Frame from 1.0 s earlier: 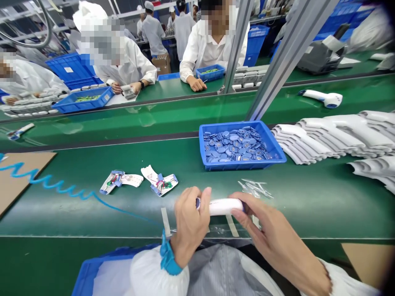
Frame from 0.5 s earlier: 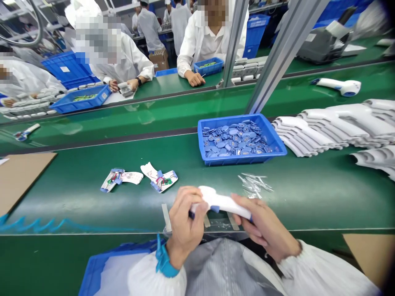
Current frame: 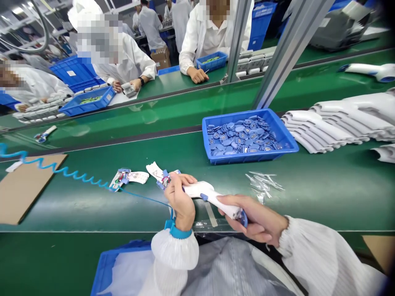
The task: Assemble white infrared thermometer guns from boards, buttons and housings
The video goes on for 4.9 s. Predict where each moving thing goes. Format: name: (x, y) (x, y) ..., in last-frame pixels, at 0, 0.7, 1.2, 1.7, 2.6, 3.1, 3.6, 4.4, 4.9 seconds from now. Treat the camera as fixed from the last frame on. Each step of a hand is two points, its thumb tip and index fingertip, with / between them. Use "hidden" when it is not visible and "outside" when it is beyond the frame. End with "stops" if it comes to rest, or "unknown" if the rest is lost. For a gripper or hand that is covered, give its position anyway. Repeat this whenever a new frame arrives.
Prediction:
white infrared thermometer gun: (210, 196) (208, 195) (208, 205) (158, 111) stops
thermometer body with circuit board: (159, 175) (159, 175) (159, 175) (158, 175) (205, 196) (207, 188) (221, 192) (210, 191) (213, 195)
white housing half shell: hidden hidden hidden hidden hidden hidden (315, 133) (208, 197) (204, 193)
left hand: (171, 174)/(188, 189) (203, 175)/(206, 179) (209, 209)/(205, 203) (118, 131)/(113, 133) (198, 197)/(210, 196) (203, 186)/(203, 184) (215, 180)/(221, 187) (224, 204)/(220, 190) (223, 210)/(226, 205)
right hand: (218, 195)/(221, 214) (213, 208)/(213, 214) (212, 216)/(209, 214) (171, 187)/(173, 180) (220, 195)/(219, 202) (291, 154)/(298, 150) (305, 166)/(313, 147) (207, 175)/(216, 188) (203, 172)/(216, 195)

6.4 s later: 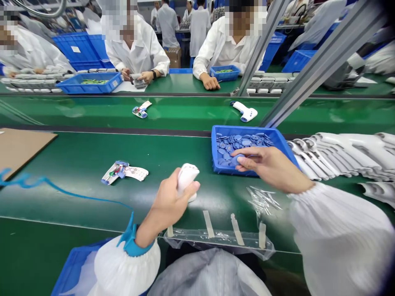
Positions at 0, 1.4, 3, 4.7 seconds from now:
thermometer body with circuit board: (188, 180) (224, 208) (232, 107) (232, 107)
thermometer body with circuit board: (141, 109) (141, 109) hidden (244, 209)
white housing half shell: (188, 180) (217, 207) hidden hidden
left hand: (197, 183)/(191, 183) (207, 173)/(201, 193) unknown
right hand: (233, 159)/(228, 157) (213, 207)/(209, 206) (289, 201)/(285, 192) unknown

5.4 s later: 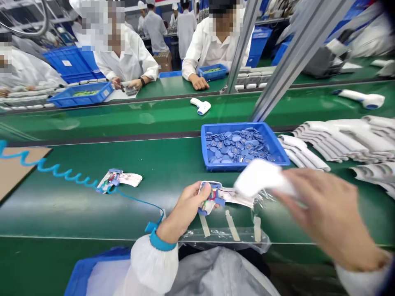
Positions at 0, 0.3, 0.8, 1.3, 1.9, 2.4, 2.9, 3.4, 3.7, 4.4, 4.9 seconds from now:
thermometer body with circuit board: (218, 197) (213, 192) (196, 184) (191, 177) (190, 182) (193, 189) (204, 198) (207, 202) (210, 205) (214, 208) (203, 209)
white housing half shell: (267, 179) (220, 203) (207, 210) (207, 210) (219, 205) (217, 212) (209, 205) (212, 207) (213, 209) (222, 214) (206, 210)
left hand: (211, 182)/(218, 190) (221, 203)/(218, 190) (205, 199)/(199, 178) (193, 194)/(197, 179) (194, 182)/(196, 177) (188, 182)/(198, 182) (211, 213)/(209, 193) (213, 221)/(212, 198) (214, 220)/(213, 200) (214, 216)/(207, 189) (221, 221)/(214, 209)
right hand: (277, 189)/(280, 174) (233, 206)/(230, 195) (205, 193)/(204, 187) (188, 183)/(188, 184) (219, 204)/(222, 186) (234, 216)/(232, 204) (215, 208)/(214, 199) (217, 226)/(217, 214) (218, 223)/(227, 213) (224, 211)/(213, 209) (211, 200)/(211, 203)

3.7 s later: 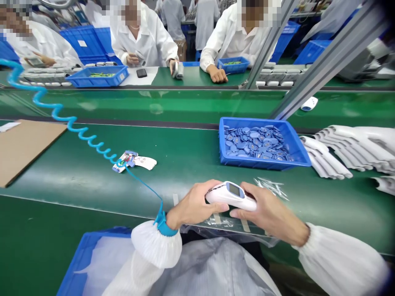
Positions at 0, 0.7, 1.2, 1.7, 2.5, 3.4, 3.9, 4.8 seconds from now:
thermometer body with circuit board: (233, 192) (241, 194) (230, 194) (226, 196) (221, 187) (201, 181) (219, 176) (225, 180)
white housing half shell: (228, 198) (241, 203) (224, 198) (224, 199) (221, 187) (200, 181) (218, 177) (224, 181)
small blue plastic cap: hidden hidden hidden hidden hidden (230, 154) (239, 166) (241, 175)
left hand: (230, 208)/(228, 190) (229, 205)/(225, 179) (238, 210)/(229, 199) (234, 204)/(234, 196) (226, 194)/(219, 190) (206, 169)/(204, 174) (225, 178)/(223, 175) (232, 180)/(233, 176)
right hand: (233, 212)/(242, 204) (244, 200)/(229, 198) (232, 188)/(230, 192) (226, 168)/(236, 192) (229, 155)/(229, 174) (236, 145)/(234, 152) (243, 169)/(232, 164) (243, 178)/(235, 164)

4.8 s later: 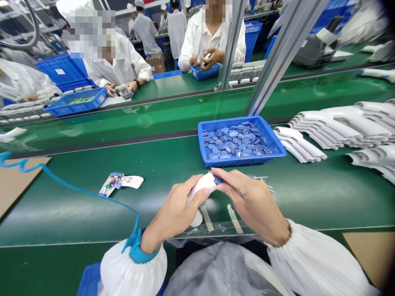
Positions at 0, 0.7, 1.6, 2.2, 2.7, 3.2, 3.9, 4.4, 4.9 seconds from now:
thermometer body with circuit board: (120, 183) (120, 183) (120, 183) (120, 183) (120, 183) (120, 184) (203, 194) (207, 194) (221, 194)
thermometer body with circuit board: (202, 189) (216, 190) (194, 197) (194, 189) (143, 150) (181, 112) stops
white housing half shell: (202, 189) (215, 191) (199, 196) (198, 191) (158, 149) hidden hidden hidden hidden
white housing half shell: hidden hidden hidden hidden hidden hidden hidden (299, 147) (280, 164)
left hand: (209, 188)/(213, 182) (216, 192)/(215, 191) (189, 160)/(190, 178) (195, 180)/(194, 175) (148, 143)/(146, 145) (128, 181)/(123, 183) (191, 195)/(199, 195) (204, 191)/(204, 190) (211, 181)/(219, 192)
right hand: (220, 183)/(212, 170) (225, 189)/(218, 182) (199, 198)/(200, 205) (205, 195)/(205, 202) (215, 193)/(217, 182) (217, 202)/(217, 194) (219, 197)/(222, 206) (288, 156)/(293, 154) (291, 180)/(292, 170)

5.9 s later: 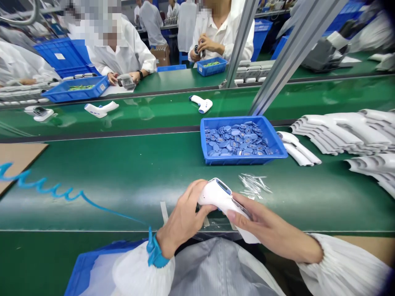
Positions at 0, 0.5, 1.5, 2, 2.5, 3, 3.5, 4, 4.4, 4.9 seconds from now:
thermometer body with circuit board: (226, 197) (214, 199) (188, 182) (184, 176) (184, 176) (196, 174) (215, 181) (220, 184) (210, 192) (205, 196)
thermometer body with circuit board: (101, 109) (101, 109) (101, 109) (101, 109) (144, 96) (147, 155) stops
white housing half shell: (225, 202) (213, 203) (189, 185) (184, 176) (184, 176) (196, 174) (215, 181) (220, 185) (210, 194) (205, 196)
small blue plastic cap: hidden hidden hidden (223, 133) (243, 163) (228, 185) (227, 175) hidden hidden hidden
left hand: (215, 204)/(210, 182) (222, 215)/(213, 206) (187, 189)/(182, 184) (151, 123)/(148, 123) (140, 114)/(138, 107) (193, 182)/(190, 168) (221, 184)/(211, 182) (227, 190)/(220, 184) (200, 175)/(197, 191) (191, 173)/(193, 188)
right hand: (229, 210)/(219, 203) (219, 199)/(213, 192) (215, 137)/(213, 145) (224, 135)/(224, 136) (239, 171)/(237, 166) (229, 182)/(224, 183) (232, 178)/(223, 172) (230, 182)/(222, 172) (226, 196)/(219, 188) (209, 191)/(206, 214)

